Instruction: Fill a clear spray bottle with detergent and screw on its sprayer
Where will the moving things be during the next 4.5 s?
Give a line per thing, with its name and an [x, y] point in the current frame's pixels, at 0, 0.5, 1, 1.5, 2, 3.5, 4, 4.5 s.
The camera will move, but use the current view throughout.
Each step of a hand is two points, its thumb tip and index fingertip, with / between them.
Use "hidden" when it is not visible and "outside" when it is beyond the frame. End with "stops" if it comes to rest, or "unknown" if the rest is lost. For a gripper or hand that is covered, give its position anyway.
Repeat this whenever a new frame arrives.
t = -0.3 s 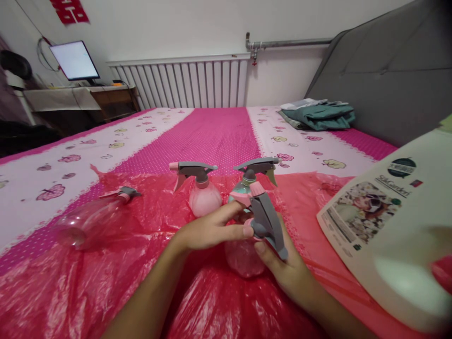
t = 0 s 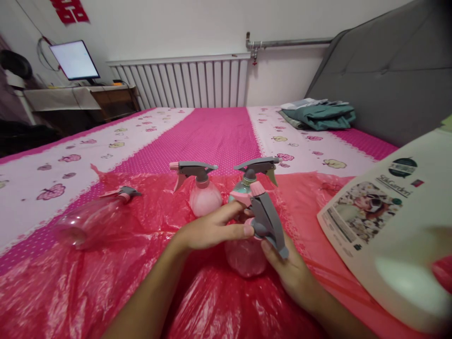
grey and pink trigger sprayer on clear bottle: [264, 217] [268, 221] [272, 226] [263, 213] [260, 217] [252, 221] stops
left hand: [260, 231]/[270, 216] [263, 228]/[272, 215] [264, 232]/[275, 210] [265, 248]/[270, 221] [263, 251]/[265, 233] [255, 247]/[262, 237] [265, 256]/[258, 238] unknown
right hand: [258, 237]/[240, 209] [251, 239]/[245, 210] [250, 242]/[249, 214] [258, 235]/[240, 208] [262, 232]/[239, 223] [258, 232]/[248, 222] [258, 232]/[248, 225] [259, 232]/[251, 232]

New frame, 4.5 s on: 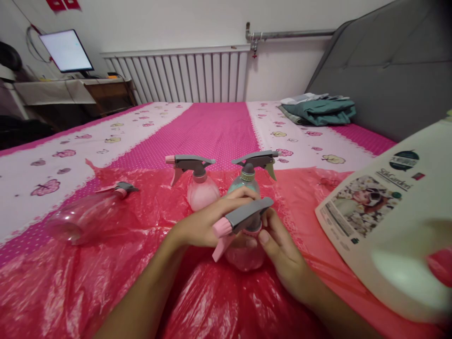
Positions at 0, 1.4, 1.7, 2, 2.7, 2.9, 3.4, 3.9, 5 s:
grey and pink trigger sprayer on clear bottle: [249, 216] [252, 210] [252, 212] [254, 213] [255, 212] [257, 209] [257, 208] [258, 207] [260, 213]
right hand: [256, 226]/[249, 227] [253, 227]/[246, 199] [253, 230]/[244, 203] [253, 234]/[243, 212] [248, 233]/[244, 223] [247, 234]/[242, 219] [254, 232]/[240, 211] [251, 232]/[242, 210] [251, 234]/[254, 222]

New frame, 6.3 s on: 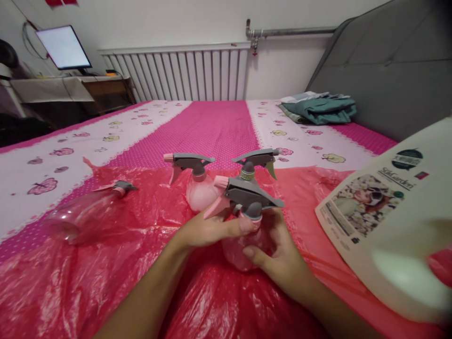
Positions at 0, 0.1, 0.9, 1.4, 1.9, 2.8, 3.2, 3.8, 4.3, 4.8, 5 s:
grey and pink trigger sprayer on clear bottle: [250, 197] [250, 197] [254, 215] [254, 211] [257, 210] [259, 209] [259, 208] [258, 206] [260, 206] [265, 213] [266, 213]
left hand: [261, 227]/[266, 210] [256, 219]/[263, 209] [262, 243]/[276, 224] [262, 238]/[271, 217] [261, 236]/[274, 218] [262, 226]/[278, 215] [262, 228]/[275, 224] [259, 224]/[270, 224] [259, 222]/[268, 222] [260, 220]/[274, 215] [260, 220]/[274, 214]
right hand: [239, 245]/[250, 212] [239, 244]/[249, 212] [238, 240]/[235, 211] [254, 238]/[241, 210] [255, 228]/[239, 210] [254, 231]/[237, 204] [254, 232]/[239, 209] [258, 229]/[237, 209] [255, 230]/[239, 210] [251, 232]/[244, 202] [253, 233]/[245, 202]

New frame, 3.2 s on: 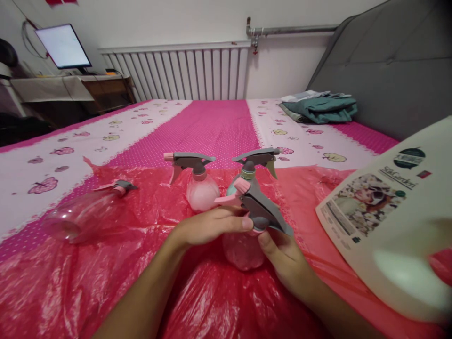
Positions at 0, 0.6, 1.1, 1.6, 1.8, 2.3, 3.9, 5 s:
grey and pink trigger sprayer on clear bottle: [260, 207] [259, 205] [261, 205] [265, 212] [267, 212] [267, 206] [256, 216] [246, 206]
left hand: [263, 227]/[276, 224] [260, 224]/[271, 224] [260, 221]/[269, 221] [261, 219]/[274, 215] [261, 219]/[274, 213] [261, 220]/[271, 216] [241, 244]/[279, 198] [238, 269]/[279, 180]
right hand: [255, 231]/[240, 208] [258, 228]/[238, 208] [255, 229]/[239, 209] [251, 231]/[245, 201] [253, 232]/[245, 201] [259, 232]/[246, 203] [264, 224]/[250, 194] [267, 223]/[254, 195]

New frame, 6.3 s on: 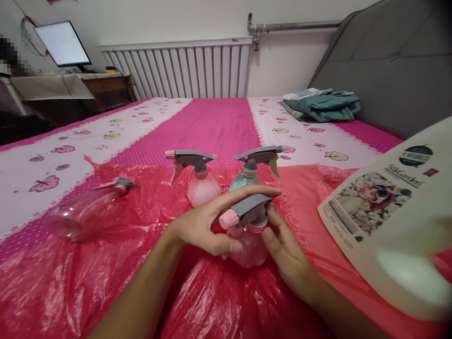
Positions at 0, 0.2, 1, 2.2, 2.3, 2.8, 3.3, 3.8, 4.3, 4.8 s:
left hand: [238, 272]/[279, 194] [241, 257]/[288, 203] [250, 262]/[285, 215] [256, 259]/[287, 216] [256, 259]/[286, 216] [257, 257]/[287, 213] [257, 259]/[287, 212] [260, 255]/[290, 205] [253, 267]/[286, 213] [253, 265]/[285, 216]
right hand: [261, 225]/[248, 222] [257, 227]/[246, 213] [254, 229]/[249, 193] [255, 229]/[250, 196] [255, 229]/[252, 195] [255, 229]/[248, 196] [253, 228]/[249, 194] [259, 224]/[248, 193] [257, 227]/[249, 196] [254, 229]/[251, 199]

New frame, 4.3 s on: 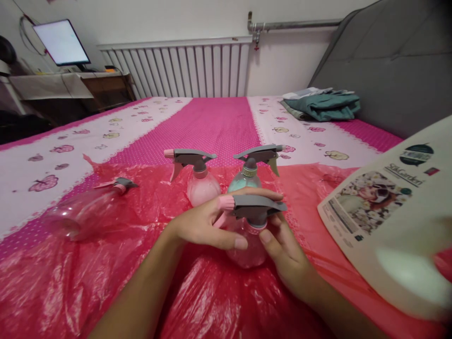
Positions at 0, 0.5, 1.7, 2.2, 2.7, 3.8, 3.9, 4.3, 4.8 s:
grey and pink trigger sprayer on clear bottle: [254, 208] [253, 208] [254, 200] [253, 201] [253, 204] [255, 197] [256, 198] [254, 212] [253, 215]
left hand: [252, 267]/[286, 212] [252, 264]/[285, 215] [258, 254]/[284, 200] [236, 185]/[261, 186] [251, 239]/[270, 194] [269, 229]/[270, 207] [269, 223]/[269, 209] [273, 234]/[268, 217] [278, 235]/[254, 215]
right hand: [256, 227]/[249, 195] [253, 229]/[250, 198] [264, 227]/[254, 217] [262, 230]/[251, 206] [259, 233]/[253, 208] [260, 229]/[254, 207] [261, 229]/[254, 205] [257, 231]/[249, 205] [256, 232]/[251, 210]

